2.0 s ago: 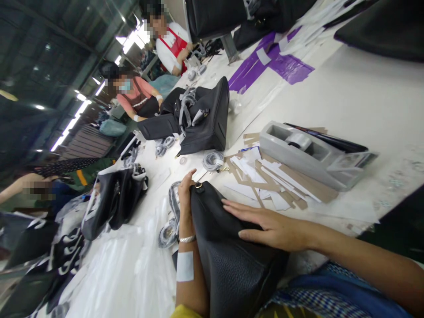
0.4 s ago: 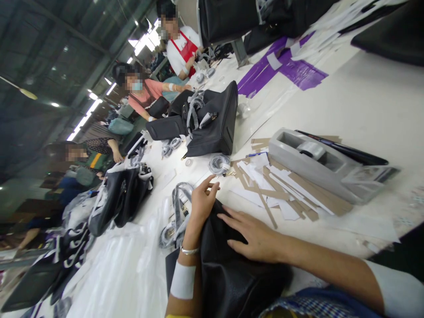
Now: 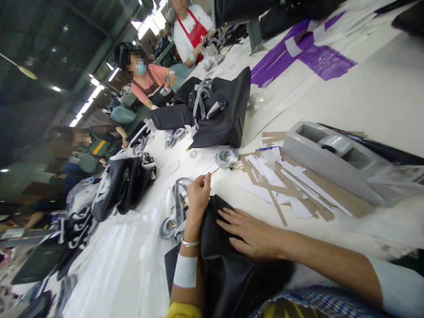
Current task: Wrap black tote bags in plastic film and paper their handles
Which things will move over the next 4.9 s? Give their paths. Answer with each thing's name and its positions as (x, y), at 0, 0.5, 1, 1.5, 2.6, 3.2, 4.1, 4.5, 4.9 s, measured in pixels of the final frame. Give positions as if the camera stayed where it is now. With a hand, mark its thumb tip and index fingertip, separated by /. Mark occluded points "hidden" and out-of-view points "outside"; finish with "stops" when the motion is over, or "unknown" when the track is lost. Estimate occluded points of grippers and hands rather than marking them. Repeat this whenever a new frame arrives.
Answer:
black tote bag: (232, 265) (218, 271) (224, 271) (225, 270) (232, 280) (221, 313) (235, 276) (235, 268) (244, 281)
left hand: (210, 174)/(212, 179) (222, 221)/(229, 216) (224, 190)/(230, 196) (220, 189)/(227, 192) (233, 203)/(234, 193) outside outside (195, 298)/(191, 282) (193, 301)/(189, 283)
right hand: (231, 244)/(217, 223) (232, 251)/(215, 234) (248, 234)/(243, 240) (241, 246)/(258, 246) (254, 268)/(249, 237) (258, 256)/(260, 232) (281, 229)/(264, 200) (258, 226)/(257, 203) outside/(97, 312)

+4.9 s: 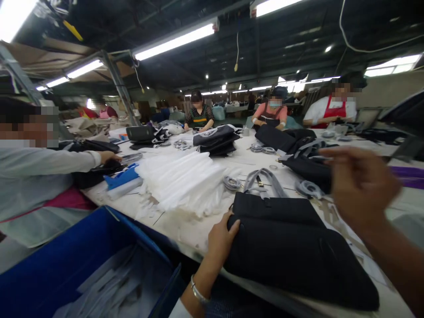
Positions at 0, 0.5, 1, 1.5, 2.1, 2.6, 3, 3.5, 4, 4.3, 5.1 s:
black tote bag: (291, 247) (279, 245) (279, 240) (294, 245) (296, 250) (301, 252) (297, 236) (279, 228) (290, 248) stops
translucent white film strip: hidden (195, 176) (207, 166) (328, 116) (283, 195) (283, 216) (260, 200) (277, 197) (296, 208) hidden hidden
left hand: (237, 222)/(234, 215) (236, 223)/(233, 215) (235, 224)/(232, 215) (233, 223)/(238, 214) (264, 225)/(264, 214) (267, 227)/(261, 218) (262, 222)/(258, 221) (254, 214)/(250, 220) (236, 216)/(233, 209) (252, 226)/(250, 213) (251, 227)/(248, 215)
right hand: (320, 167)/(314, 153) (210, 183)/(203, 179) (223, 164)/(223, 157) (383, 135)/(382, 121) (322, 207)/(312, 197) (308, 224)/(299, 222) (287, 218)/(294, 229) (290, 233)/(288, 228) (287, 234)/(291, 234) (308, 229)/(308, 233) (350, 249)/(332, 242)

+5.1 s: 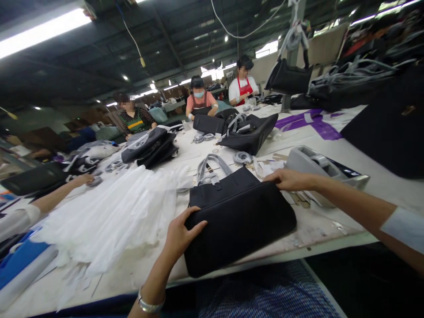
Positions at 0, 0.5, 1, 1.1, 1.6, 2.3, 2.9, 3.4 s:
translucent white film strip: hidden hidden (224, 201) hidden hidden hidden (196, 192) (195, 195)
left hand: (203, 221)/(199, 211) (202, 217)/(199, 214) (204, 217)/(201, 212) (205, 217)/(203, 211) (206, 211)/(205, 216) (204, 208)/(202, 216) (206, 199)/(203, 209) (230, 211)/(226, 203)
right hand: (269, 194)/(261, 194) (273, 185)/(269, 187) (261, 192)/(260, 183) (254, 193)/(249, 183) (228, 201)/(239, 204) (214, 205)/(231, 211) (213, 198)/(229, 204) (217, 193)/(226, 201)

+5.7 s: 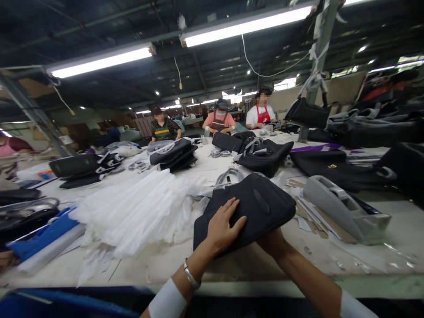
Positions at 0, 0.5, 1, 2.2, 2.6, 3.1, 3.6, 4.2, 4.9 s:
black tote bag: (245, 212) (244, 203) (248, 228) (251, 238) (254, 237) (255, 236) (256, 236) (255, 236) (259, 236)
translucent white film strip: (202, 203) (202, 136) (203, 192) (203, 192) (199, 208) (174, 217) (185, 215) (175, 213) (186, 201)
left hand: (245, 219)/(240, 201) (216, 199)/(228, 186) (240, 241)/(249, 234) (222, 223)/(227, 222) (200, 218)/(195, 203) (166, 209)/(168, 208) (192, 216)/(188, 209) (164, 202)/(167, 204) (174, 189)/(179, 184)
right hand: (258, 213)/(244, 200) (236, 190)/(229, 183) (232, 230)/(225, 217) (224, 209)/(221, 201) (225, 213)/(221, 206) stops

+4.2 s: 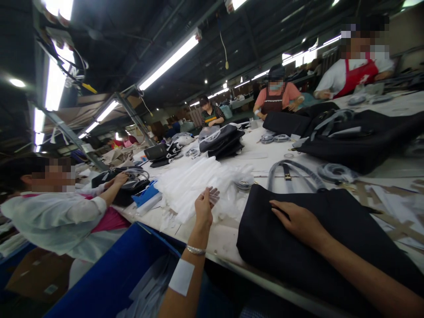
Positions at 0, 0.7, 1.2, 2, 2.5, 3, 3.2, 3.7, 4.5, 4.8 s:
black tote bag: (318, 247) (325, 250) (323, 244) (320, 247) (319, 243) (305, 243) stops
translucent white film strip: (219, 198) (227, 190) (264, 210) (292, 216) (287, 210) (270, 212) (276, 216) (269, 220) stops
left hand: (209, 187)/(212, 188) (215, 177)/(220, 173) (311, 204)/(318, 195) (304, 226)/(291, 194) (274, 213)/(275, 196) (283, 215)/(287, 199) (293, 222)/(298, 205) (306, 228)/(307, 216) stops
right hand: (276, 210)/(269, 203) (276, 210)/(268, 202) (281, 202)/(271, 191) (282, 208)/(274, 205) (283, 211)/(278, 203) (291, 198)/(285, 193) (308, 188)/(296, 186) outside (423, 251)/outside outside

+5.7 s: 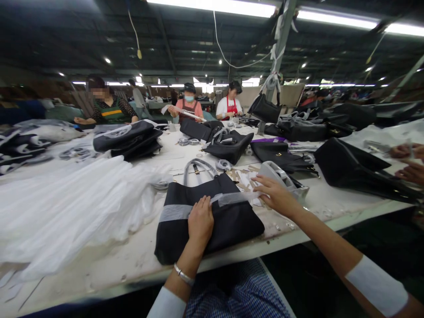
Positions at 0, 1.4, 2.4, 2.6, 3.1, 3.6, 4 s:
translucent white film strip: (212, 203) (242, 200) (196, 195) (193, 206) (200, 205) (210, 208) (209, 210)
left hand: (210, 205)/(210, 198) (209, 205)/(210, 198) (189, 199)/(192, 189) (174, 207)/(174, 192) (194, 182)/(199, 175) (215, 209)/(222, 202) (216, 210)/(220, 201)
right hand: (260, 194)/(251, 190) (308, 180)/(308, 177) (207, 186)/(203, 185) (192, 205)/(188, 203) (181, 232)/(172, 219) (175, 249)/(168, 223) (189, 295)/(177, 301)

